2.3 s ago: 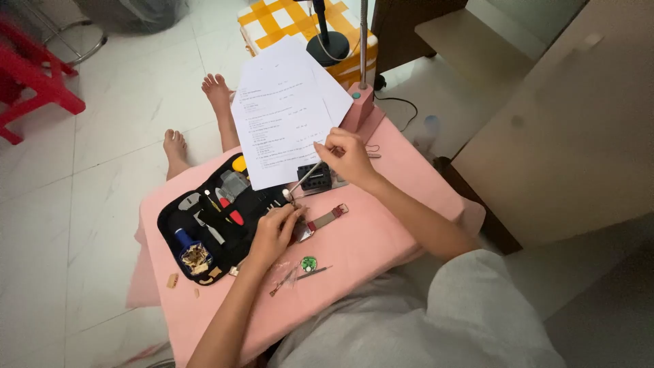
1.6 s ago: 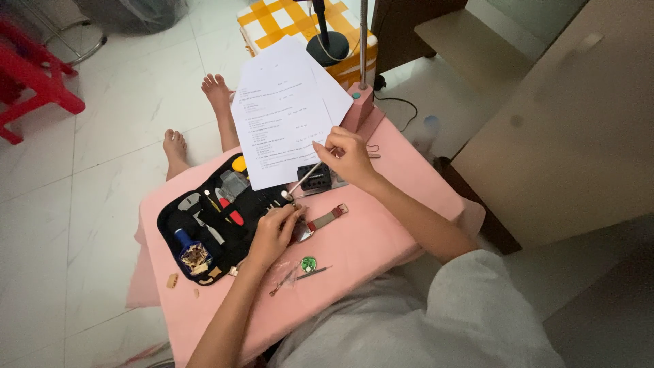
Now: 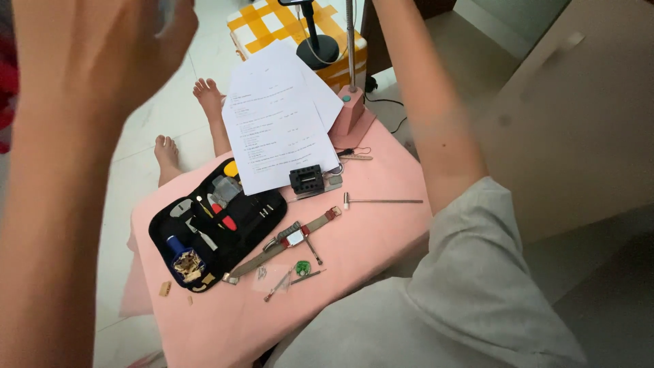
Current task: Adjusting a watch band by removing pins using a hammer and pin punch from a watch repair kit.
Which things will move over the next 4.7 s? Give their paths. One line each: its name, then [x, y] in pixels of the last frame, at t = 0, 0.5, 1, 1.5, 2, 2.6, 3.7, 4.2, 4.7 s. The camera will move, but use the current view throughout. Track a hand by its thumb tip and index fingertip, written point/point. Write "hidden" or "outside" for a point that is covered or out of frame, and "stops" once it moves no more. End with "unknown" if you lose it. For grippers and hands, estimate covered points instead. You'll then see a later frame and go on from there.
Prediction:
gooseneck desk lamp: hidden [353, 55] [217, 23] [230, 62] [245, 84] [243, 87] [241, 89] [235, 96] [235, 96]

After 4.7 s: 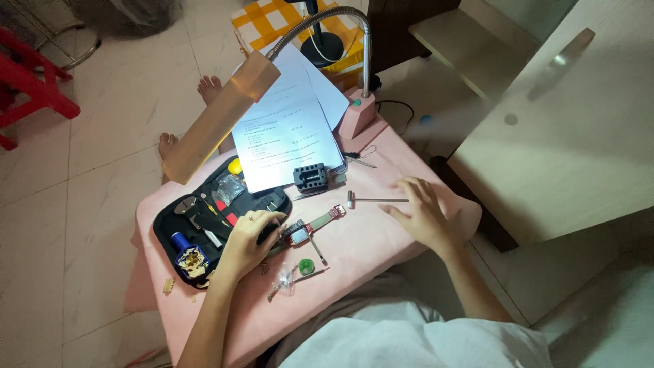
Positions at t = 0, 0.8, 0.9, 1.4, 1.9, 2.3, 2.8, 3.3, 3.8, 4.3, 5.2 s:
small metal hammer: [379, 199] [342, 229] [326, 249] [295, 263] [274, 210] [271, 216] [272, 212] [288, 200] [277, 209] stops
thin metal pin punch: [319, 251] [319, 251] [319, 251] [302, 249] [293, 220] hidden hidden hidden hidden hidden hidden
metal link watch band: [289, 230] [291, 230] [290, 230] [285, 234] [276, 235] hidden hidden hidden [275, 232] stops
right hand: [382, 210]/[390, 189] [350, 231]/[352, 220] [335, 243]/[333, 232] [302, 248]/[300, 247] [283, 209]/[287, 206] [285, 217]/[283, 215] [278, 220]/[276, 215] [281, 217]/[282, 208] [284, 213]/[280, 212] [285, 214]/[282, 211] [281, 220]/[281, 217]

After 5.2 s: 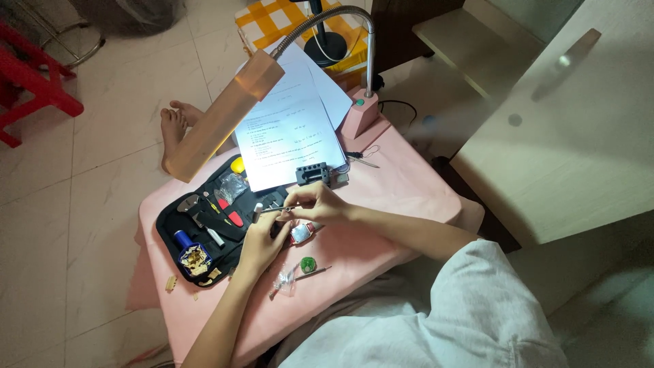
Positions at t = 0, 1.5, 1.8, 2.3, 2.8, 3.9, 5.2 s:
small metal hammer: [279, 209] [291, 208] [290, 210] [294, 203] [291, 216] [302, 182] [300, 195]
right hand: [285, 217]/[286, 214] [291, 204]/[293, 206] [289, 206]/[296, 207] [287, 202]/[290, 202] [288, 210]/[293, 212] [295, 190]/[302, 188] [301, 200]/[309, 200]

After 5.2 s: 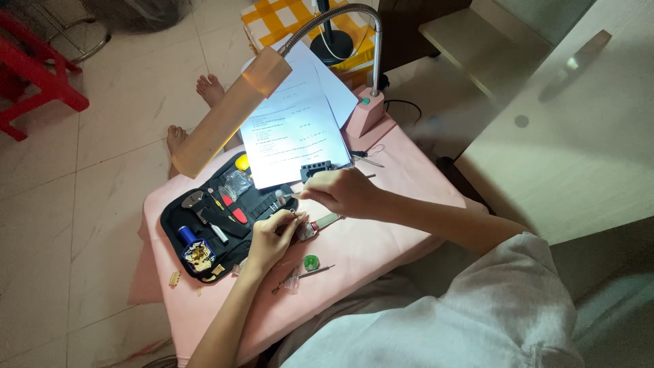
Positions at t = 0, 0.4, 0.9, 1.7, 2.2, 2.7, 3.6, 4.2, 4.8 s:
small metal hammer: [305, 192] [309, 195] [311, 199] [312, 199] [313, 200] [316, 198] [299, 195] [293, 205] [299, 187]
right hand: [305, 196]/[313, 197] [308, 196]/[317, 197] [307, 199]/[315, 201] [311, 204]/[316, 204] [313, 202]/[315, 204] [316, 202]/[321, 206] [290, 211]/[290, 198] [290, 206]/[288, 205] [290, 188]/[295, 205]

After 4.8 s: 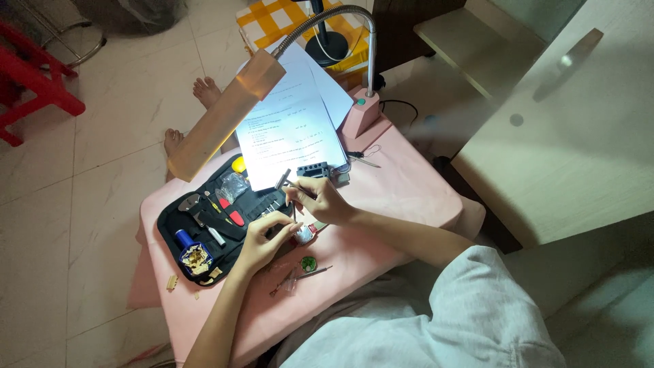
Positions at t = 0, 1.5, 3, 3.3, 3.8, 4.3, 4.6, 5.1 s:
small metal hammer: [296, 188] [294, 206] [302, 207] [308, 201] [317, 214] [305, 216] stops
left hand: [297, 224]/[296, 229] [291, 222]/[290, 221] [292, 232]/[290, 228] [292, 239]/[290, 238] [293, 242]/[290, 237] [295, 233]/[291, 227] stops
right hand: [287, 189]/[292, 206] [290, 209]/[294, 212] [285, 207]/[298, 213] [284, 210]/[290, 220] [283, 219]/[294, 226] [284, 216]/[293, 216] stops

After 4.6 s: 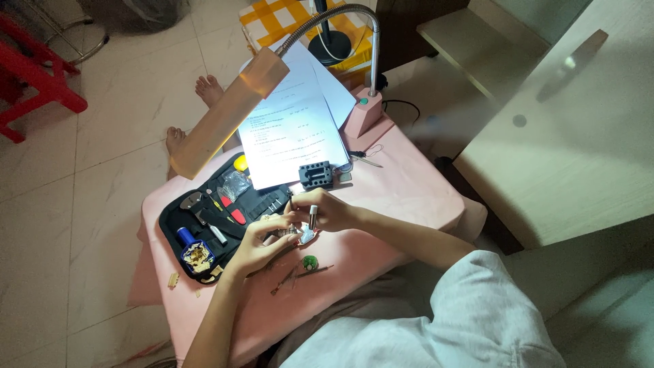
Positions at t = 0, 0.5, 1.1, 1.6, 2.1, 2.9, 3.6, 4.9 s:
small metal hammer: [314, 214] [309, 215] [318, 210] [316, 203] [313, 208] [326, 207] [329, 211] [340, 194]
thin metal pin punch: [291, 209] [291, 209] [295, 205] [296, 200] [294, 204] [301, 201] [306, 198] [317, 177]
left hand: [294, 238]/[291, 232] [293, 234]/[290, 228] [301, 237]/[300, 236] [301, 229]/[297, 229] [300, 239]/[297, 240] [299, 224]/[297, 224] [299, 226]/[300, 227] [287, 229]/[283, 225]
right hand: [287, 215]/[294, 221] [287, 219]/[297, 219] [288, 212]/[299, 219] [288, 205]/[299, 207] [288, 214]/[297, 221] [293, 209]/[304, 212] [300, 205]/[296, 205] [308, 182]/[316, 195]

